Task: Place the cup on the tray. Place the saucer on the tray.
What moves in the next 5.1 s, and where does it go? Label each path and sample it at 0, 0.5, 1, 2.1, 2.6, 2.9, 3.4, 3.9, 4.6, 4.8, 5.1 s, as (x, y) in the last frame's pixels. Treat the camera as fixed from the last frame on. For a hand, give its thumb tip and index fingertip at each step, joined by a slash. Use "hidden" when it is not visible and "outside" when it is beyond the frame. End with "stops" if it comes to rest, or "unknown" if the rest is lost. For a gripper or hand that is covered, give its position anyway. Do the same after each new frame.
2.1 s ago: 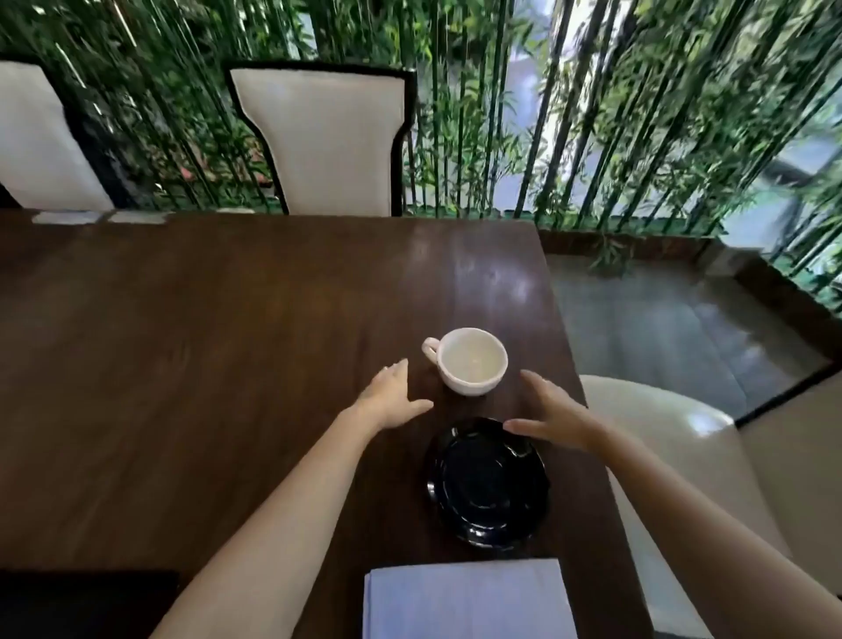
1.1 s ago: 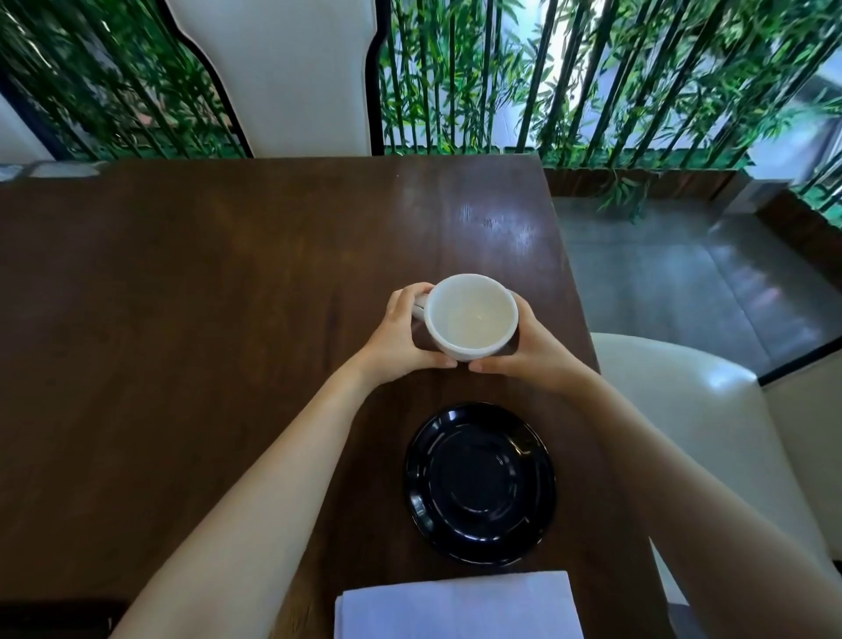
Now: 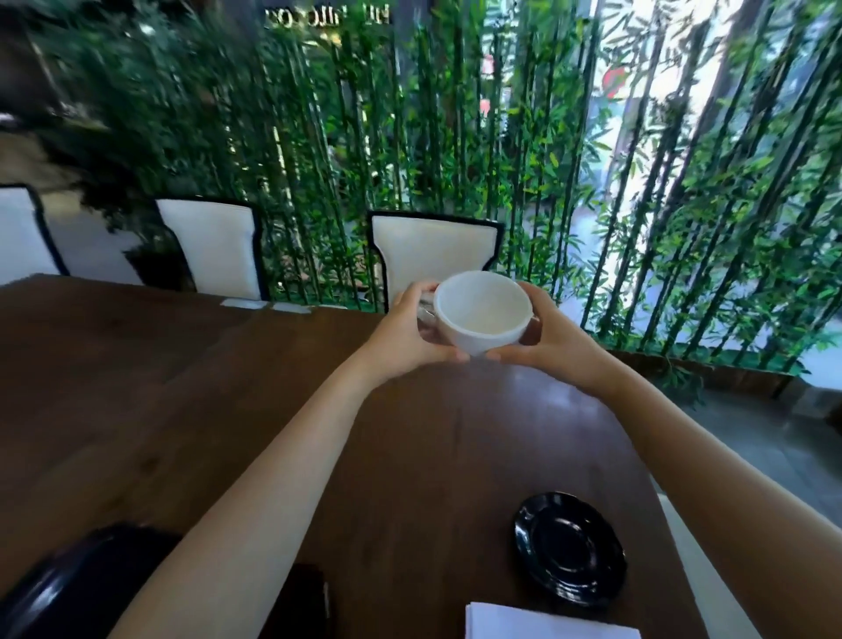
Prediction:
white cup: (482, 312) (199, 392) (101, 562) (118, 594) stops
black saucer: (568, 549) (568, 549) (568, 549) (568, 549) (568, 549) (568, 549) (568, 549) (562, 548) (562, 537) (556, 498) (527, 435)
left hand: (466, 355)/(443, 286) (176, 452)/(144, 369) (82, 619)/(46, 553) (92, 534)/(110, 498) (392, 414)/(391, 395) (495, 443)/(488, 426) (535, 493)/(526, 468) (532, 535)/(523, 487) (531, 527)/(520, 482) (525, 493)/(514, 449) (493, 434)/(481, 390)
right hand: (487, 358)/(499, 286) (192, 450)/(213, 354) (96, 616)/(111, 528) (249, 503)/(254, 464) (482, 438)/(481, 403) (590, 470)/(586, 423) (592, 545)/(590, 486) (594, 565)/(603, 512) (607, 557)/(604, 503) (602, 520)/(598, 464) (577, 453)/(565, 399)

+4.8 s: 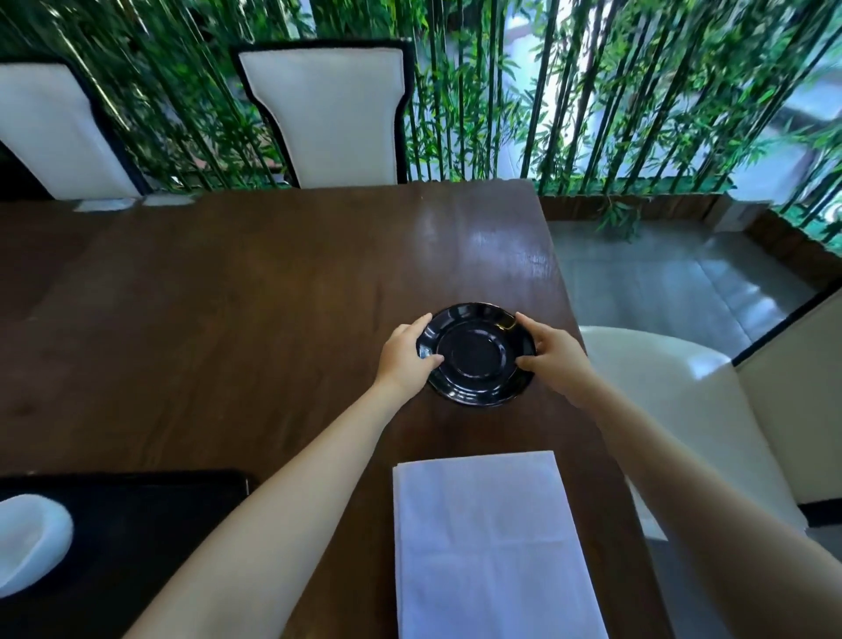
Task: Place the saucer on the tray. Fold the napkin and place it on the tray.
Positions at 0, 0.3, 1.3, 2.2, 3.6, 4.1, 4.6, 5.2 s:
black saucer: (475, 353) (429, 294) (66, 477) (137, 558) stops
white cloth napkin: (493, 553) (493, 553) (493, 553) (493, 553) (493, 553) (493, 553) (488, 552) (495, 530)
left hand: (441, 355)/(428, 312) (389, 301)/(372, 252) (6, 503)/outside (97, 598)/(64, 554) (386, 414)/(378, 392) (425, 468)/(420, 454) (422, 466)/(417, 460) (406, 478)/(408, 481)
right hand: (521, 365)/(518, 311) (485, 303)/(472, 245) (155, 454)/(130, 390) (201, 514)/(171, 481) (507, 436)/(496, 406) (536, 477)/(526, 441) (537, 461)/(532, 447) (570, 461)/(569, 458)

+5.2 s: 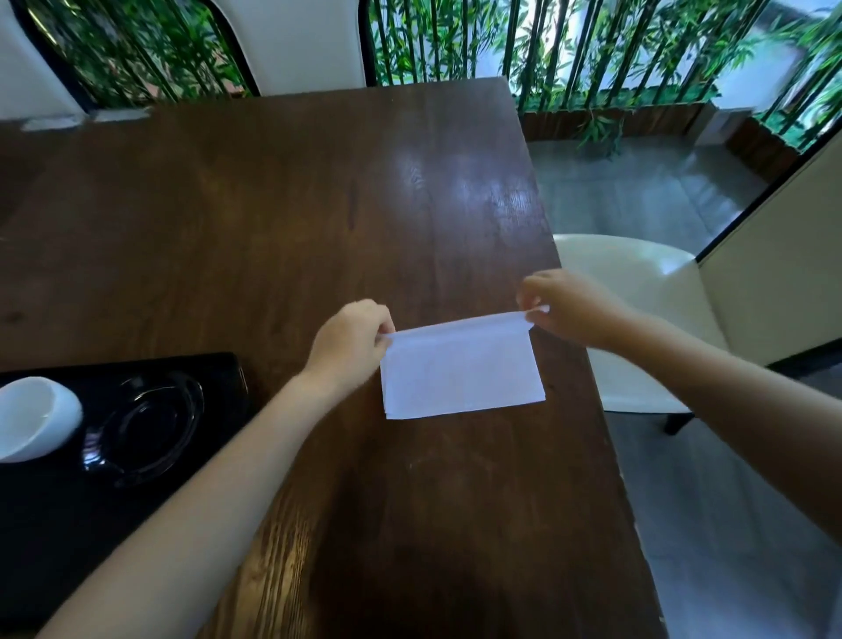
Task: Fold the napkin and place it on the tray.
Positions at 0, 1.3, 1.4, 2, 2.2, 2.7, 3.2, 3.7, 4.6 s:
white cloth napkin: (462, 366) (452, 380) (456, 380) (453, 391) (444, 395) (434, 389) (434, 392) (425, 363) (427, 358)
left hand: (383, 335)/(385, 337) (417, 368)/(401, 337) (417, 366)/(400, 336) (428, 344)/(440, 313) (436, 341)/(457, 311) (450, 475)/(437, 446) (436, 466)/(428, 469) (411, 343)/(414, 341) (416, 339)/(412, 308)
right hand: (529, 313)/(528, 310) (458, 372)/(456, 336) (483, 368)/(481, 334) (502, 453)/(498, 398) (467, 473)/(475, 423) (491, 448)/(487, 452) (481, 464)/(477, 452) (448, 337)/(448, 347) (431, 340)/(432, 307)

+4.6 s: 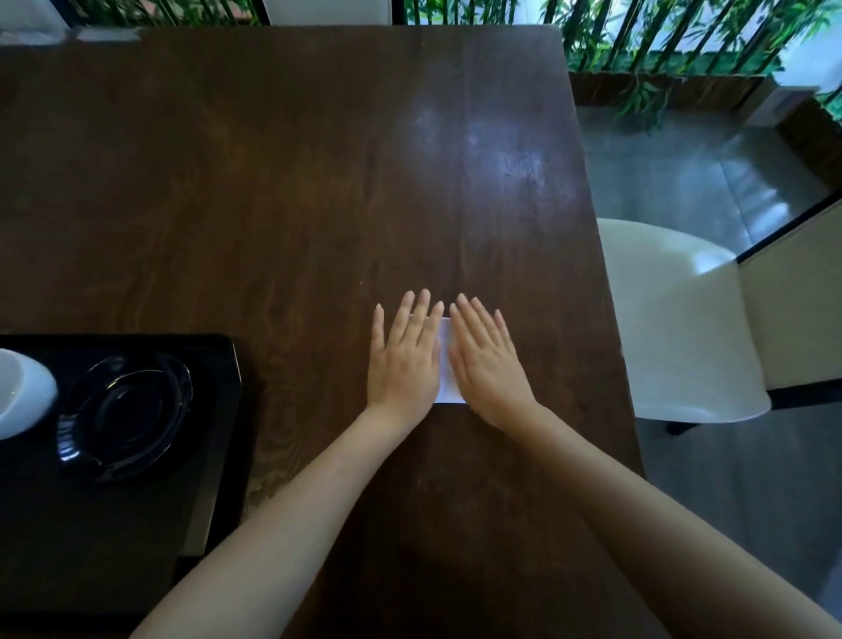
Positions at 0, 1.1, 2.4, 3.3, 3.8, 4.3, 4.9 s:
white cloth napkin: (447, 362) (453, 363) outside outside outside outside outside
left hand: (436, 339)/(434, 302) (424, 374)/(435, 355) outside outside outside outside outside
right hand: (453, 342)/(456, 303) (463, 395)/(457, 332) outside outside outside outside (46, 531)/(47, 482)

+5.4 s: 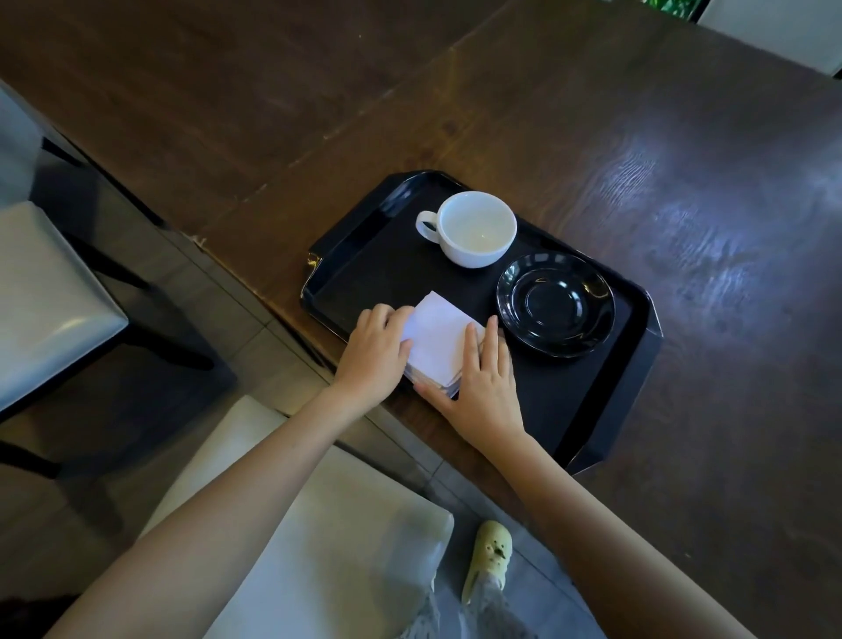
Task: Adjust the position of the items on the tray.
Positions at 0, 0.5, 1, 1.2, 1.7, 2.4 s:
white cloth napkin: (441, 343) (439, 345) (459, 336) stops
left hand: (409, 332)/(408, 299) (409, 342)/(408, 303) (445, 230)/(444, 226) (438, 227)/(432, 217) (441, 229)/(425, 218) (479, 340)/(451, 293)
right hand: (418, 376)/(476, 321) (424, 378)/(472, 324) (491, 261)/(529, 204) (479, 252)/(504, 214) (489, 261)/(545, 214) (530, 340)/(602, 277)

